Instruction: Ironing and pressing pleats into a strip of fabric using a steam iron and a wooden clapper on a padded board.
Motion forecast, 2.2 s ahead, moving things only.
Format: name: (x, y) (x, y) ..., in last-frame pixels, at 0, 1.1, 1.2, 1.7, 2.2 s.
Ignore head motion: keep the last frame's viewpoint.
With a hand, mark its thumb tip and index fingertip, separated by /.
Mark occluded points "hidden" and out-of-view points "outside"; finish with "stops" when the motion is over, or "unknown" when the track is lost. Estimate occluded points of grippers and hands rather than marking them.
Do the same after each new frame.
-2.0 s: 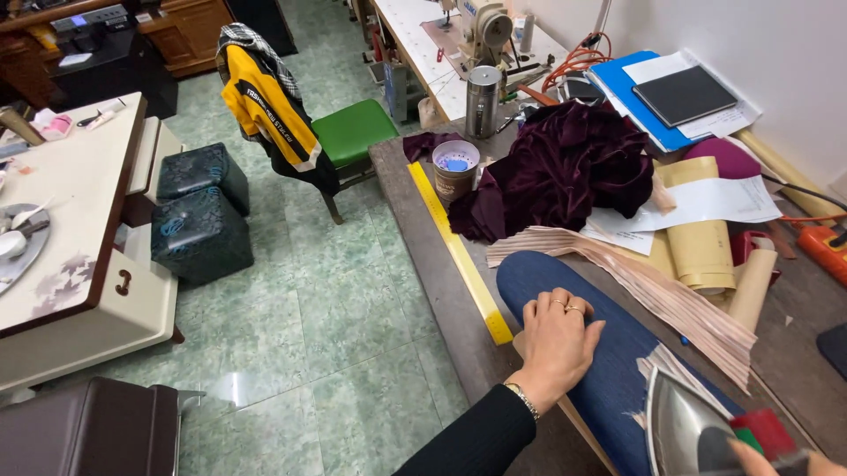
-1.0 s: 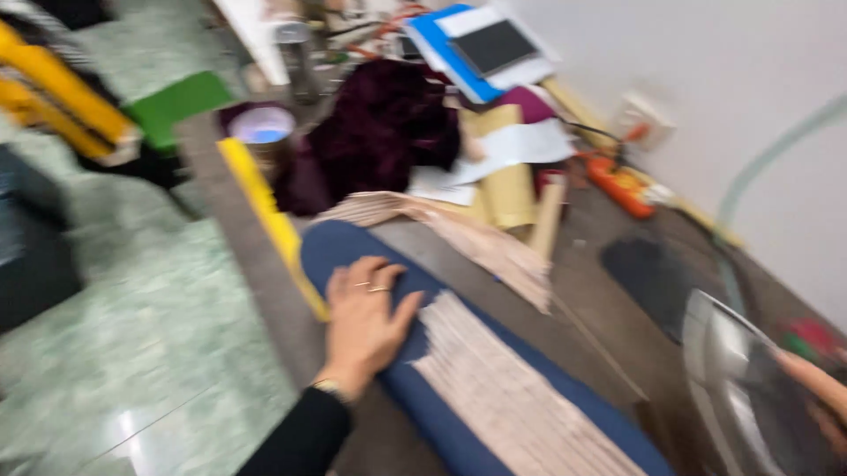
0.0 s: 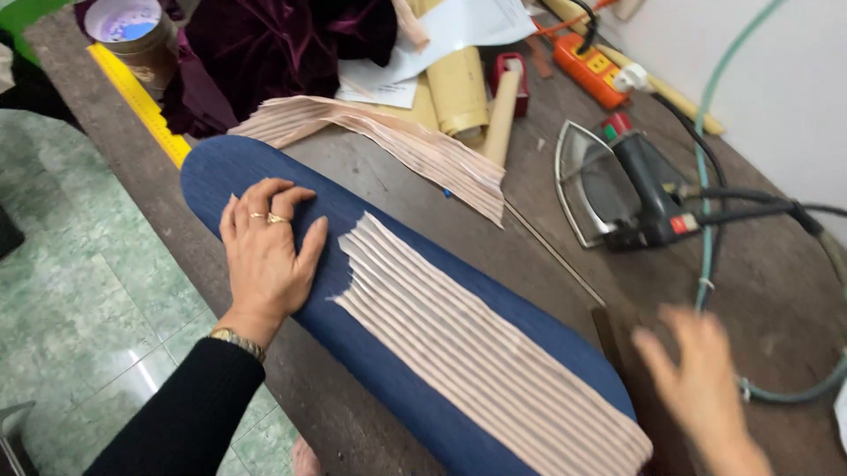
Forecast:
dark wooden clapper: (618, 354) hidden hidden hidden (546, 230)
right hand: (641, 342)/(659, 315) (565, 368)/(586, 335) (562, 351)/(581, 314) unknown

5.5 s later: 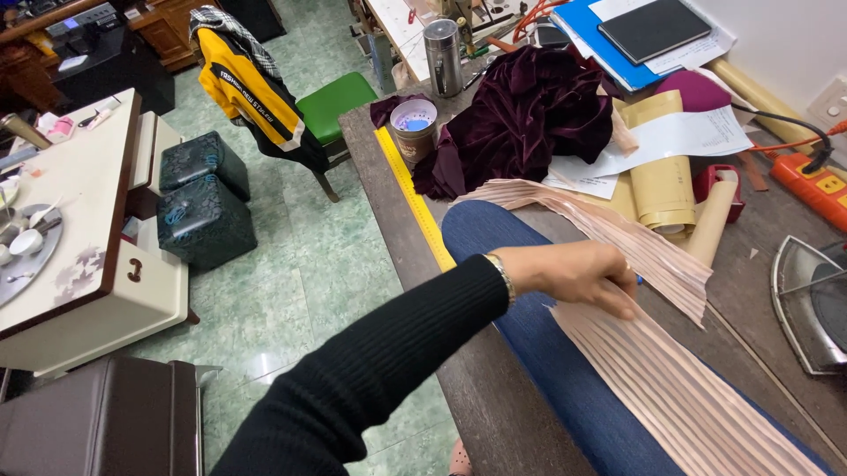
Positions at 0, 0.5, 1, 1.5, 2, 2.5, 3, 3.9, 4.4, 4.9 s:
steam iron with black handle: (813, 304) (813, 304) (813, 304) (813, 304) (813, 304) (813, 304) (813, 304) (813, 304) (813, 304) outside
pale pink pleated fabric strip: (682, 403) (691, 364) (689, 382) (654, 393) (577, 369) (599, 364) (615, 368) (619, 373) (631, 376) (614, 374)
left hand: (631, 319)/(624, 310) (599, 256)/(601, 245) (531, 242)/(525, 242) (501, 267)/(507, 274) (480, 280)/(498, 274) outside outside outside outside (631, 419)/(652, 417)

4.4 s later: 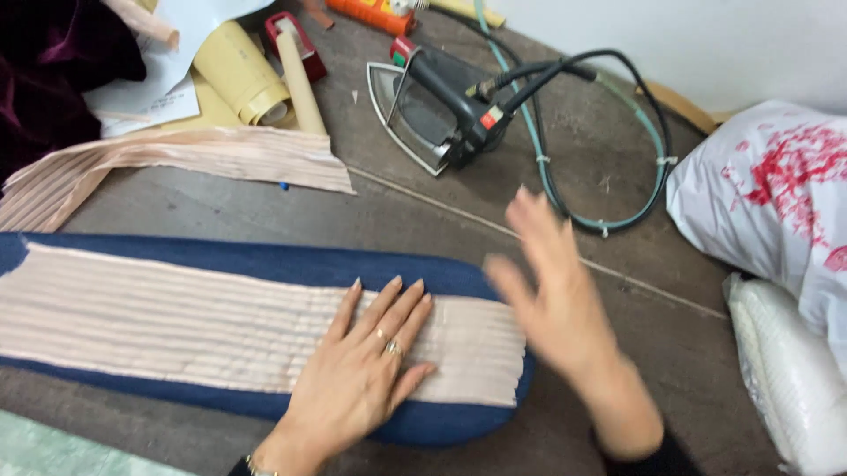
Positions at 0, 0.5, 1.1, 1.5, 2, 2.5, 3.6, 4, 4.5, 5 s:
steam iron with black handle: (430, 111) (436, 117) (549, 180) (580, 435) (538, 426) (493, 370) (616, 471) outside (559, 421) (601, 442)
pale pink pleated fabric strip: (251, 331) (246, 335) (246, 335) (216, 334) (220, 332) (212, 332) (190, 322) (219, 325) (206, 333) (236, 330)
left hand: (433, 366)/(430, 299) (288, 362)/(302, 344) (232, 366)/(233, 343) (338, 360)/(346, 336) (346, 336)/(354, 313) (212, 319)/(208, 299) (363, 339)/(369, 328) (407, 378)/(417, 295) (212, 341)/(195, 273) (61, 250)/(5, 250)
right hand: (488, 267)/(504, 208) (417, 81)/(428, 87) (536, 116)/(593, 194) outside/(608, 463) outside/(565, 456) (453, 389)/(498, 362) (619, 428)/outside (544, 467)/outside (546, 356)/(563, 418) (605, 450)/(627, 437)

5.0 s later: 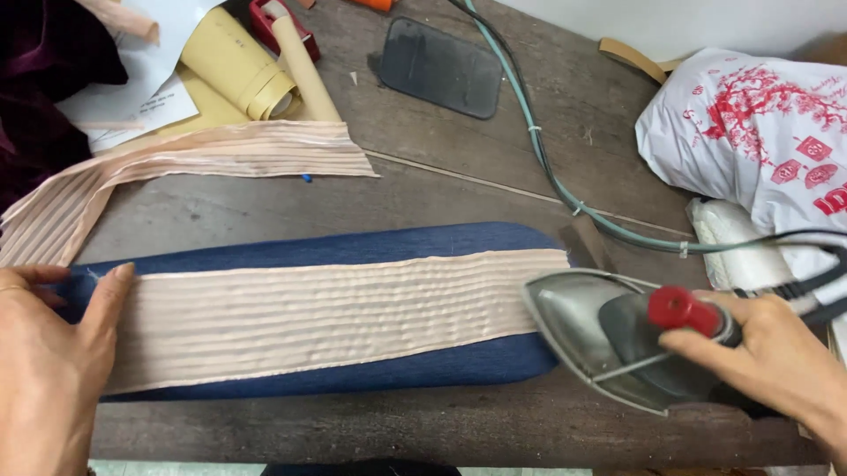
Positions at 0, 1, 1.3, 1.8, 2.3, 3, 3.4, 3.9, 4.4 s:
steam iron with black handle: (642, 341) (601, 309) (594, 308) (548, 317) (447, 304) (691, 318) (635, 309) (417, 324) (68, 363)
pale pink pleated fabric strip: (311, 317) (312, 316) (310, 318) (298, 321) (274, 325) (295, 331) (262, 356) (175, 357) (348, 315)
left hand: (127, 269)/(62, 280) (126, 278)/(102, 292) (124, 285)/(115, 297) (118, 273)/(83, 285) (130, 261)/(95, 276) (98, 267)/(57, 276) (190, 333)/(170, 316) (123, 368)/(108, 293) outside
right hand: (666, 339)/(676, 327) (633, 371)/(651, 302) (624, 364)/(637, 298) (563, 351)/(596, 316) (437, 320)/(494, 290) (692, 266)/(737, 311) (661, 289)/(672, 295) (408, 332)/(452, 307) outside/(101, 343)

